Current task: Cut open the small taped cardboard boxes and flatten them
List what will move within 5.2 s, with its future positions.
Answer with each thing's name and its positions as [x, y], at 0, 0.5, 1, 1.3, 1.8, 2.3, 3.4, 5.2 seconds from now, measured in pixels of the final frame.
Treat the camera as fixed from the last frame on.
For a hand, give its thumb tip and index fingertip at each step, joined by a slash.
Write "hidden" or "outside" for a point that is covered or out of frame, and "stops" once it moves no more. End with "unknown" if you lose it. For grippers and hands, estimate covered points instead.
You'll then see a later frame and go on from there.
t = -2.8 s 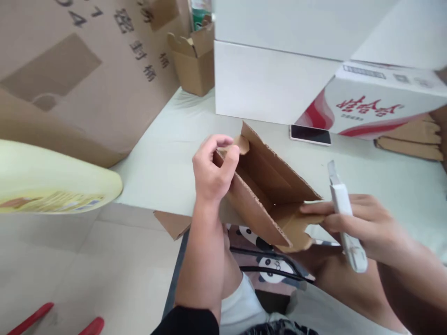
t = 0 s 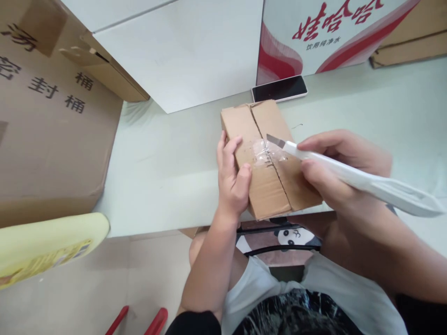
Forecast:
white utility knife: [356, 177] [369, 168] [360, 170] [360, 169] [362, 169] [360, 182] [389, 150] [313, 154]
small taped cardboard box: [269, 160] [281, 164] [282, 164] [284, 164] [283, 164] [282, 164] [249, 149] [238, 132]
left hand: [248, 167]/[241, 139] [259, 170]/[254, 141] [264, 171]/[258, 142] [265, 172]/[258, 143] [262, 172]/[252, 142] [261, 172]/[252, 143] [216, 154]/[209, 140] unknown
right hand: [298, 163]/[299, 157] [325, 141]/[308, 150] [296, 153]/[294, 155] [295, 156]/[294, 161] [302, 160]/[301, 164] [296, 164]/[295, 169] [341, 115]/[331, 118] [285, 164]/[295, 142]

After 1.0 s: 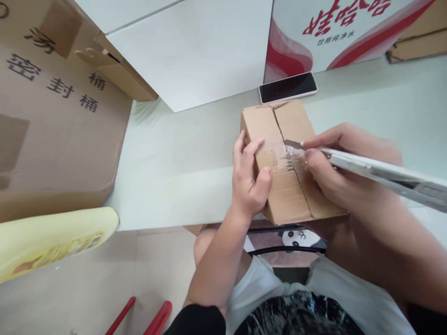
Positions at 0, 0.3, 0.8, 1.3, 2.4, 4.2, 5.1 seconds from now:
white utility knife: [374, 170] [373, 169] [375, 169] [373, 183] [406, 150] [322, 153] [321, 152]
small taped cardboard box: [290, 163] [291, 163] [290, 163] [290, 163] [255, 148] [244, 130] [250, 134]
left hand: [270, 170]/[265, 140] [271, 171]/[265, 142] [268, 171]/[259, 141] [268, 170]/[259, 142] [222, 152]/[215, 138] unknown
right hand: [304, 152]/[302, 154] [303, 155]/[301, 160] [311, 159]/[310, 163] [304, 164]/[302, 169] [354, 113]/[343, 116] [292, 163]/[304, 140] [284, 159]/[310, 136]

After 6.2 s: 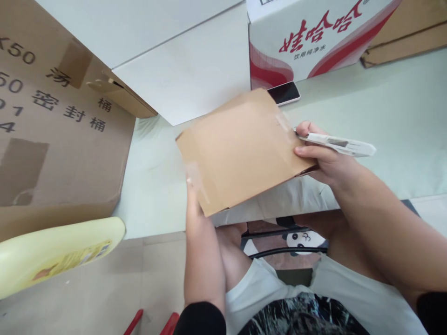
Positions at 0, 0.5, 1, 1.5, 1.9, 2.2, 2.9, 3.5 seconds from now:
white utility knife: [337, 144] [363, 130] [346, 135] [335, 135] [314, 156] [388, 190] [321, 143] [285, 119]
small taped cardboard box: [243, 152] [260, 174] [266, 192] [222, 147] [221, 126] [274, 143] [337, 89] [381, 51]
right hand: [291, 152]/[306, 137] [311, 132]/[325, 126] [299, 138]/[308, 134] [326, 127]/[290, 131] [275, 151]/[277, 142] [327, 164]/[319, 165] unknown

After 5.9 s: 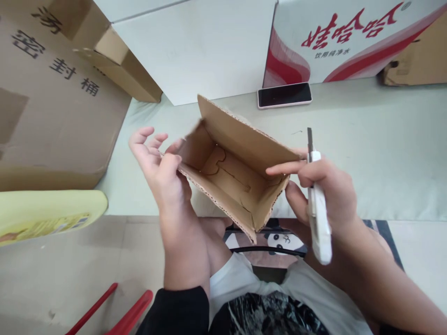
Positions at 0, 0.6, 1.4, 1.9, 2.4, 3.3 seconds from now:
white utility knife: [318, 205] [326, 212] [300, 248] [280, 222] [315, 246] [270, 289]
small taped cardboard box: [234, 167] [236, 176] [226, 205] [225, 194] [227, 198] [237, 218]
left hand: [182, 155]/[152, 133] [175, 175]/[185, 149] [180, 164]/[159, 129] [177, 160]/[175, 130] [186, 164]/[179, 148] [214, 169]/[226, 151]
right hand: [287, 193]/[300, 197] [284, 194]/[306, 198] [259, 274]/[272, 237] [248, 214]/[254, 207] [258, 253]/[275, 233] [248, 319]/[252, 274]

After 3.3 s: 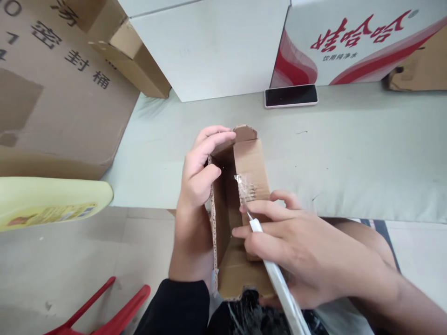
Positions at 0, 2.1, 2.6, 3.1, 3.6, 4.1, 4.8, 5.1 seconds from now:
white utility knife: [276, 274] [341, 194] [366, 161] [330, 157] [394, 172] [398, 184] [374, 183] [385, 193]
small taped cardboard box: [241, 212] [251, 169] [277, 147] [285, 160] [291, 161] [300, 167] [295, 167] [295, 167]
right hand: [254, 302]/[258, 261] [303, 201]/[316, 171] [363, 132]/[356, 127] [303, 150]/[326, 142] [353, 128]/[358, 146] [315, 159]/[314, 154] [305, 164]/[302, 162] [317, 173]/[313, 175]

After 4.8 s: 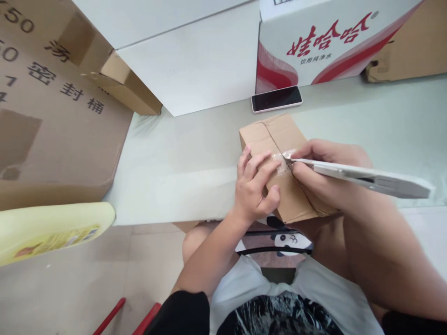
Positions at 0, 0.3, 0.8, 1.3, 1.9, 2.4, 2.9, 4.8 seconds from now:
white utility knife: [360, 177] [370, 186] [375, 174] [375, 144] [303, 164] [319, 155] [365, 246] [414, 251]
small taped cardboard box: [285, 169] [285, 169] [285, 171] [286, 165] [283, 187] [288, 180] [293, 224] [303, 213]
left hand: [276, 186]/[282, 162] [277, 187]/[282, 164] [276, 187]/[281, 163] [272, 182]/[277, 154] [286, 210]/[278, 178] [255, 163]/[241, 140] [231, 242]/[221, 227] [294, 262]/[243, 222]
right hand: [294, 166]/[292, 164] [306, 173]/[303, 175] [309, 178]/[315, 185] [297, 158]/[318, 170] [288, 157]/[277, 145] [292, 149]/[281, 144] [324, 246]/[334, 219] [369, 219]/[391, 217]

